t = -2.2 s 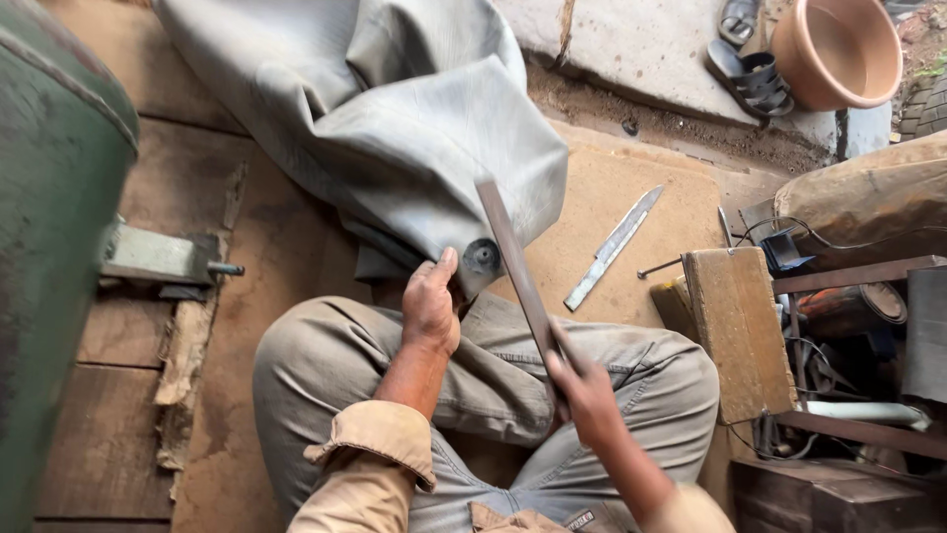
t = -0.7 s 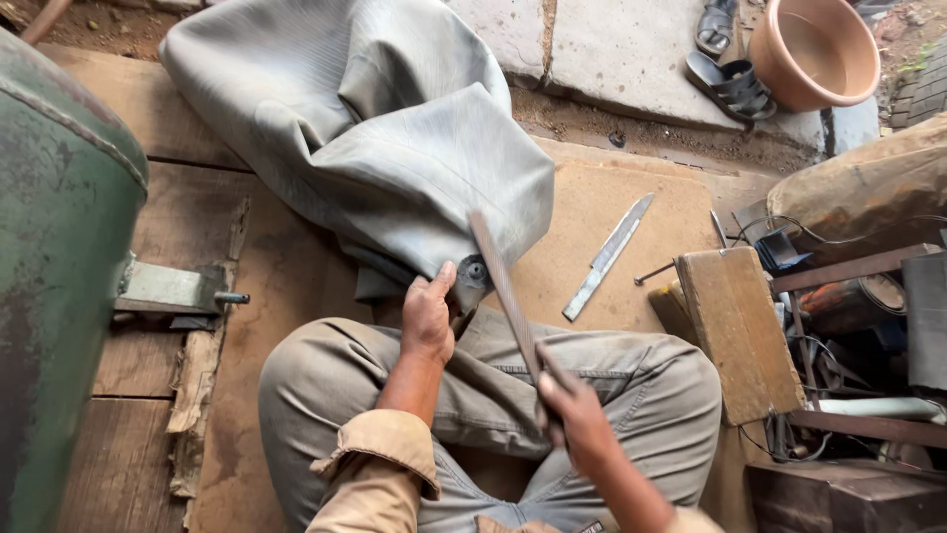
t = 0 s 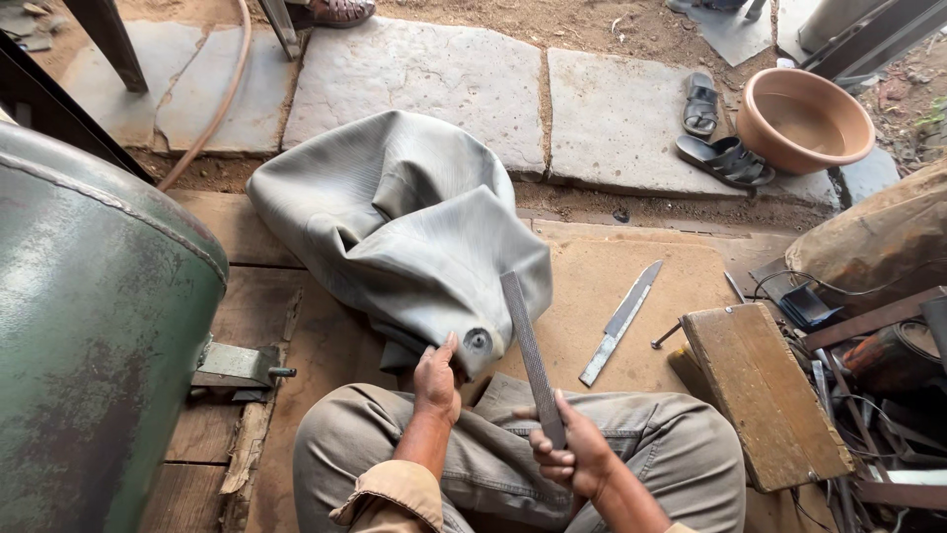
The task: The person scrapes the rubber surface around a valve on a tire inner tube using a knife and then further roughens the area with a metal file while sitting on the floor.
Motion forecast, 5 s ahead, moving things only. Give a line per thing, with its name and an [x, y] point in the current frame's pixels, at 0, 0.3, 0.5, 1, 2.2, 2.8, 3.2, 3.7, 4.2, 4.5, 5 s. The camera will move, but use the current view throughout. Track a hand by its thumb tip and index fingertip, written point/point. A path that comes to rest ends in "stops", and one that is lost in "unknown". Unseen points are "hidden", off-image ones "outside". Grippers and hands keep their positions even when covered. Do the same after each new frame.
long metal file: [531, 360] [527, 355] [524, 355] [526, 352] [501, 319] [526, 379] [489, 313] [482, 318] [522, 396] [477, 298] [498, 320]
left hand: [451, 329]/[456, 324] [444, 329]/[451, 325] [443, 328]/[449, 325] [448, 320]/[454, 320] [486, 358]/[484, 346] [483, 367]/[479, 352] [472, 368]/[475, 344] [469, 367]/[471, 347] [473, 372]/[473, 353] [472, 364]/[473, 345] [469, 367]/[470, 342]
right hand: [562, 387]/[516, 407] [555, 386]/[517, 410] [549, 387]/[516, 411] [552, 386]/[518, 406] [522, 379]/[528, 350] [546, 445]/[551, 411] [514, 369]/[520, 339] [506, 380]/[512, 347] [549, 454]/[551, 418] [503, 360]/[509, 331] [519, 370]/[524, 344]

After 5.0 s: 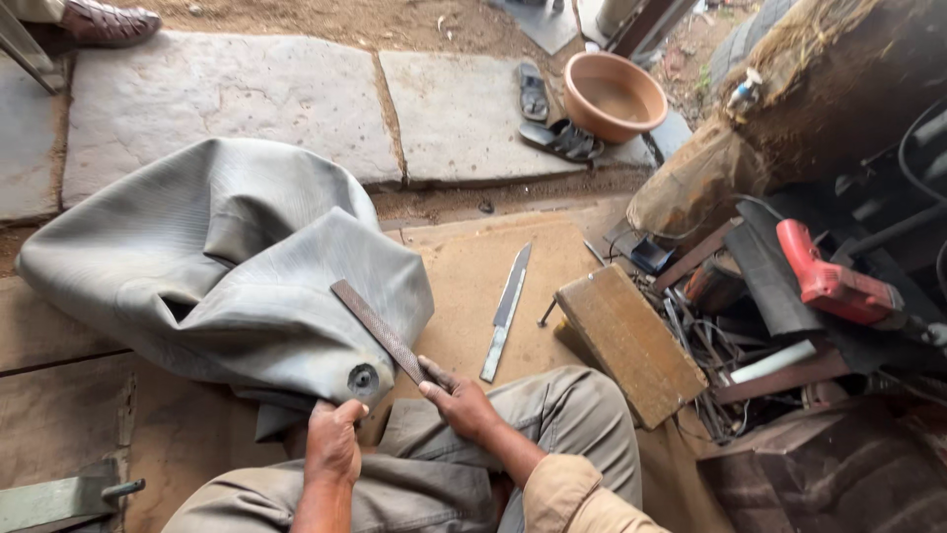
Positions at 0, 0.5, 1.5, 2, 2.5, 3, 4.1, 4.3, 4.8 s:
long metal file: [388, 341] [392, 336] [389, 340] [411, 362] [448, 387] [457, 402] [368, 285] [440, 363] [369, 290]
gray rubber inner tube: [244, 266] [257, 273] [244, 272] [253, 262] [250, 273] [260, 274] stops
left hand: [366, 399]/[362, 373] [369, 381]/[367, 365] [372, 392]/[365, 372] [366, 382]/[362, 366] [394, 393]/[393, 389] stops
right hand: [420, 386]/[420, 358] [421, 382]/[422, 351] [409, 398]/[425, 348] [440, 433]/[439, 404] [488, 440]/[482, 411] [499, 461]/[494, 419] [409, 351]/[410, 318] [474, 416]/[472, 380] [414, 360]/[416, 324]

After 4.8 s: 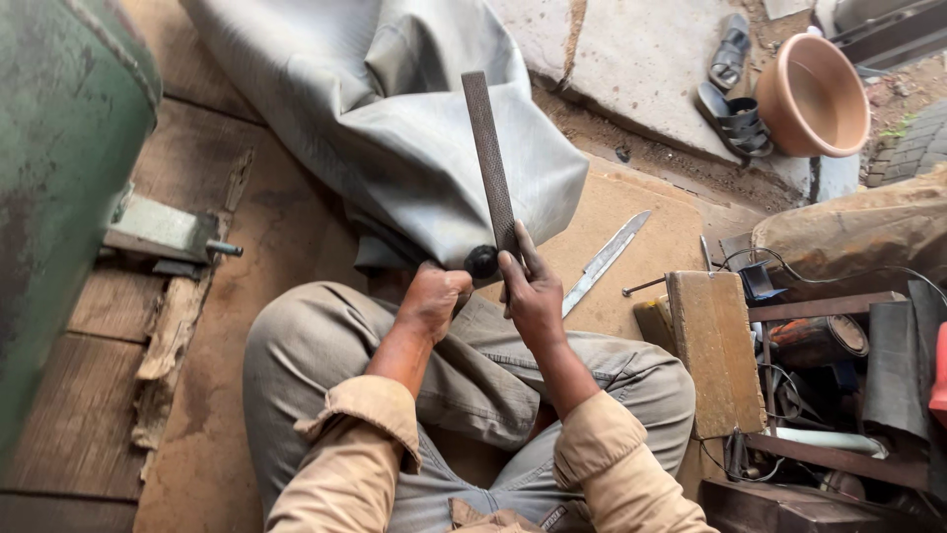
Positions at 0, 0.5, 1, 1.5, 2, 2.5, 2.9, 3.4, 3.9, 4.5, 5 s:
long metal file: [493, 178] [491, 249] [510, 312] [496, 195] [482, 200] [516, 323] [492, 189] [481, 240] [631, 223] [484, 259] [458, 268]
left hand: [469, 284]/[473, 281] [470, 283]/[471, 284] [466, 285]/[466, 283] [461, 286]/[463, 279] [463, 286]/[467, 278] [467, 288]/[472, 267] [460, 283]/[468, 260] [463, 277]/[468, 266] [461, 271]/[464, 248] [434, 262]/[445, 258] [430, 253]/[437, 250]
right hand: [504, 266]/[518, 233] [505, 318]/[513, 285] [528, 368]/[537, 337] [511, 279]/[520, 250] [497, 280]/[507, 248] [536, 391]/[541, 357] [505, 271]/[513, 242] [499, 310]/[506, 281] [582, 301]/[558, 296] [490, 324]/[479, 344] [450, 344]/[466, 335]

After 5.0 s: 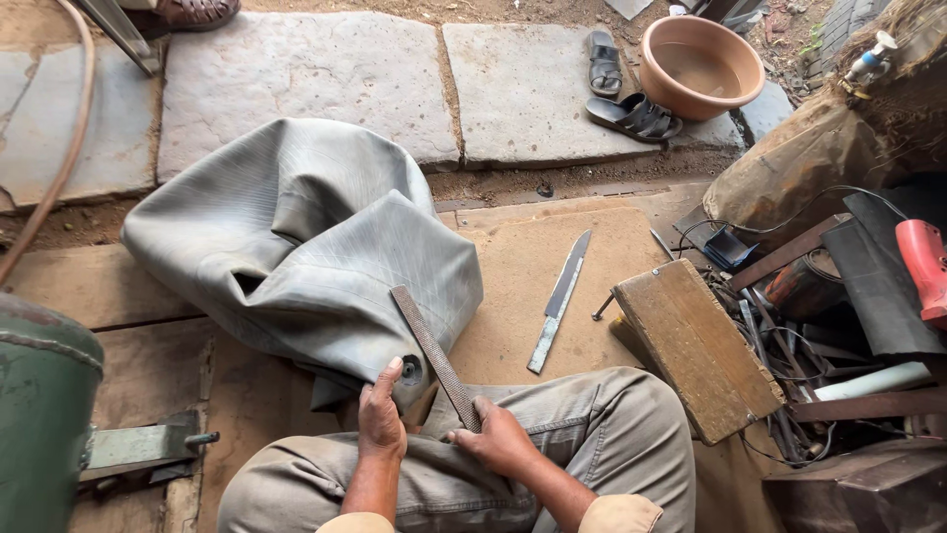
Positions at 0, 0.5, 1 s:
left hand: [395, 360]/[405, 353] [385, 339]/[400, 335] [376, 336]/[393, 337]

